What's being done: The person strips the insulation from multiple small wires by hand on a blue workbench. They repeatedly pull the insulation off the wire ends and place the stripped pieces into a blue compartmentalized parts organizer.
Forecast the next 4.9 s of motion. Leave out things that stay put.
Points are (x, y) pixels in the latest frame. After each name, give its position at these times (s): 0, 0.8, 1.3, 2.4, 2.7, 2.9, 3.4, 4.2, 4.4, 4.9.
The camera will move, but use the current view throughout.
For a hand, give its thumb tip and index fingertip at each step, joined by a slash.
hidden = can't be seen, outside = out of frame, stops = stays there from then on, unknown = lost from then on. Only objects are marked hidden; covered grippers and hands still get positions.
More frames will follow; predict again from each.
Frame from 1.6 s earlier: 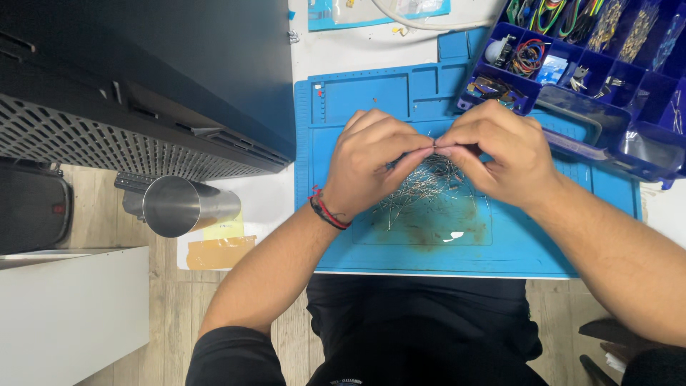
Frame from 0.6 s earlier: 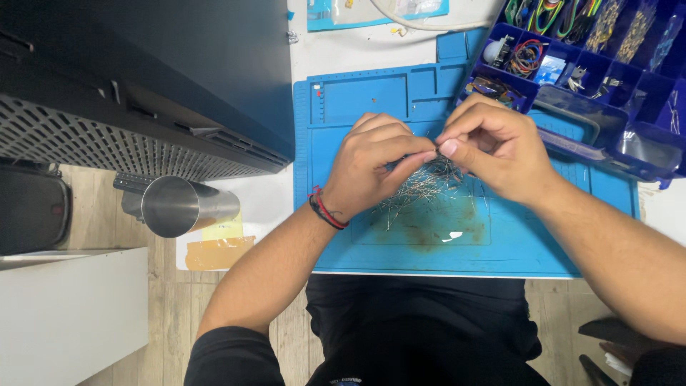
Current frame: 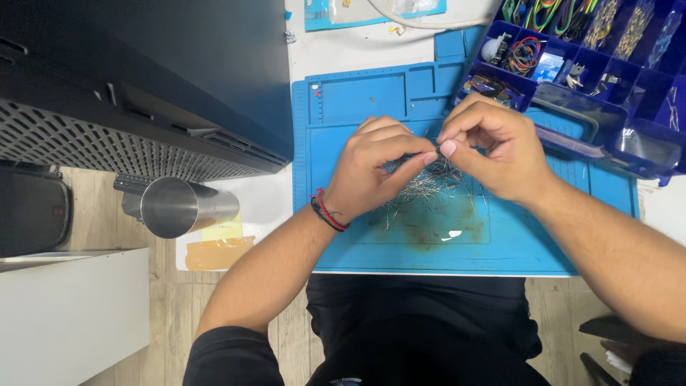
small resistor with thin wire leads: (437, 147) (437, 146) (427, 135) hidden hidden hidden hidden hidden hidden hidden
left hand: (432, 153)/(437, 150) (431, 154)/(433, 151) (427, 149)/(428, 144) (421, 135)/(422, 153) (419, 136)/(421, 147) (424, 144)/(426, 137) (440, 170)/(446, 156) (423, 156)/(422, 158) (423, 155)/(422, 160) (442, 165)/(438, 148)
right hand: (440, 143)/(440, 136) (442, 139)/(444, 131) (421, 161)/(428, 107) unknown

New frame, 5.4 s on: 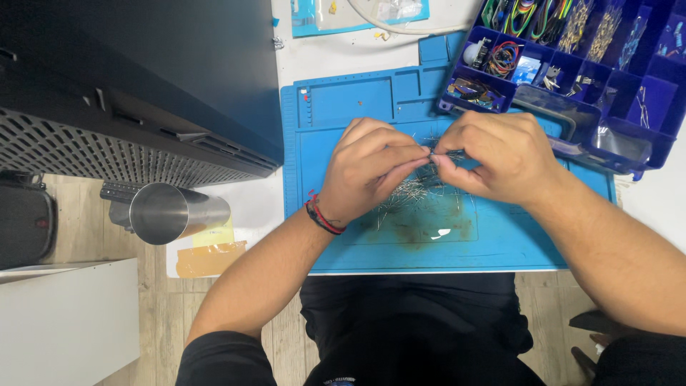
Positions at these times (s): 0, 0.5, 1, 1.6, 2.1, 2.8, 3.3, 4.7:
small resistor with thin wire leads: (431, 154) (428, 154) (427, 153) (424, 145) (426, 153) (427, 155) (428, 159) (528, 70)
left hand: (423, 158)/(426, 154) (425, 159)/(428, 153) (419, 154)/(420, 155) (415, 147)/(416, 147) (422, 156)/(419, 153) (426, 162)/(426, 151) (423, 159)/(424, 156) (407, 134)/(407, 121)
right hand: (432, 147)/(443, 153) (432, 145)/(433, 150) (436, 141)/(439, 147) (431, 143)/(431, 136) (429, 150)/(431, 147) (429, 149)/(435, 150) (430, 151)/(434, 154) (548, 66)/(541, 72)

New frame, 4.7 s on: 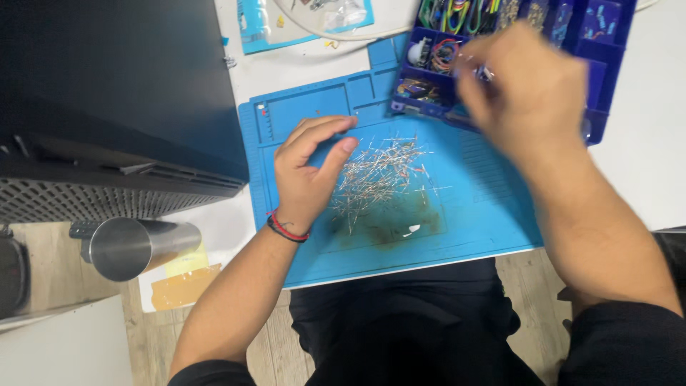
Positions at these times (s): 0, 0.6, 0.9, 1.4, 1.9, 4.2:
left hand: (354, 139)/(352, 126) (338, 135)/(337, 123) (338, 135)/(339, 126) (338, 135)/(342, 127) (340, 136)/(345, 129) (347, 130)/(351, 123)

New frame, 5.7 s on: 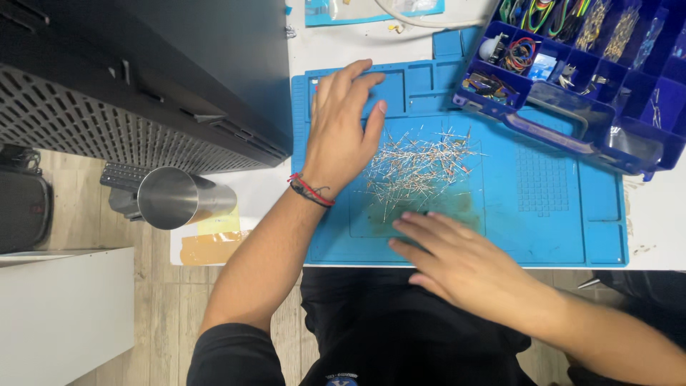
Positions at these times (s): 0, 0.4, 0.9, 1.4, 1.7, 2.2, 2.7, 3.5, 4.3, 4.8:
pile of thin wire-lead resistors: (418, 166) (416, 159) (419, 150) (420, 167) (421, 165) (414, 161) (410, 161) (418, 164) (425, 166) (425, 166)
left hand: (380, 105)/(384, 79) (367, 101)/(369, 66) (372, 126)/(379, 88) (403, 159)/(414, 139) (379, 148)/(404, 132) (361, 177)/(365, 161) (385, 164)/(375, 162) (397, 162)/(401, 151) (425, 141)/(429, 140) (429, 143)/(432, 139)
right hand: (408, 282)/(393, 242) (396, 252)/(382, 193) (395, 227)/(382, 168) (437, 214)/(429, 151) (459, 206)/(460, 176) (449, 226)/(440, 192) (410, 194)/(411, 133) (428, 153)/(421, 140) (433, 144)/(437, 137) (437, 145)/(444, 145)

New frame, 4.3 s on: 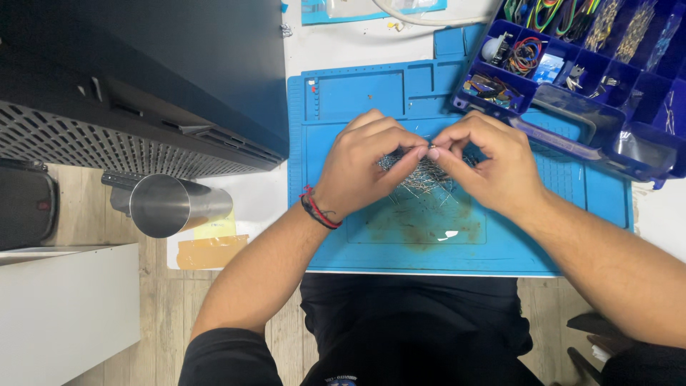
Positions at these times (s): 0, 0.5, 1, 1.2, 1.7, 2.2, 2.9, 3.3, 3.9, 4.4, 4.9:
left hand: (423, 148)/(427, 147) (427, 150)/(431, 148) (428, 153)/(430, 153) (427, 151)/(428, 146) (429, 151)/(426, 145) (428, 154)/(427, 142) (432, 158)/(438, 153) (430, 160)/(423, 149) (430, 159)/(423, 156) (426, 152)/(430, 146) (425, 152)/(426, 148)

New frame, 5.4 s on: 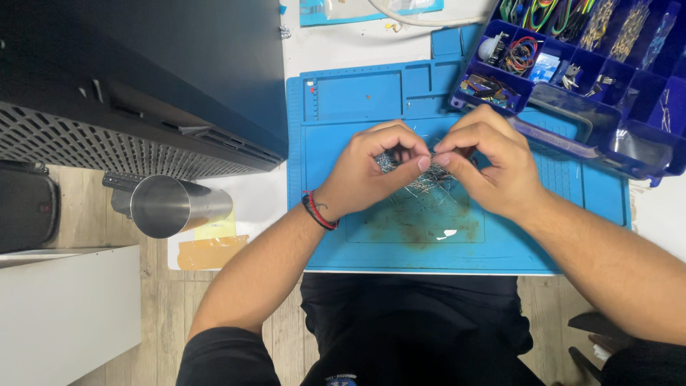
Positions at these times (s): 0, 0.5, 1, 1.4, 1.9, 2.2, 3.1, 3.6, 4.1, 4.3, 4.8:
small resistor with thin wire leads: (432, 157) (427, 165) (454, 143) (430, 145) (432, 153) (432, 154) (448, 137) outside hidden hidden hidden
left hand: (429, 163)/(429, 160) (426, 169)/(421, 170) (419, 158)/(414, 160) (421, 154)/(421, 156) (424, 160)/(425, 161) (424, 162)/(425, 161) (402, 128)/(412, 123) (402, 133)/(411, 134) (405, 134)/(412, 136) (403, 134)/(411, 136) (418, 152)/(421, 140)
right hand: (434, 153)/(436, 150) (431, 158)/(426, 160) (466, 132)/(459, 136) (445, 144)/(442, 138) (442, 143)/(436, 149) (440, 145)/(435, 149) (441, 154)/(470, 94) (678, 25)/outside (646, 37)/outside (670, 20)/outside (522, 179)/(562, 151)

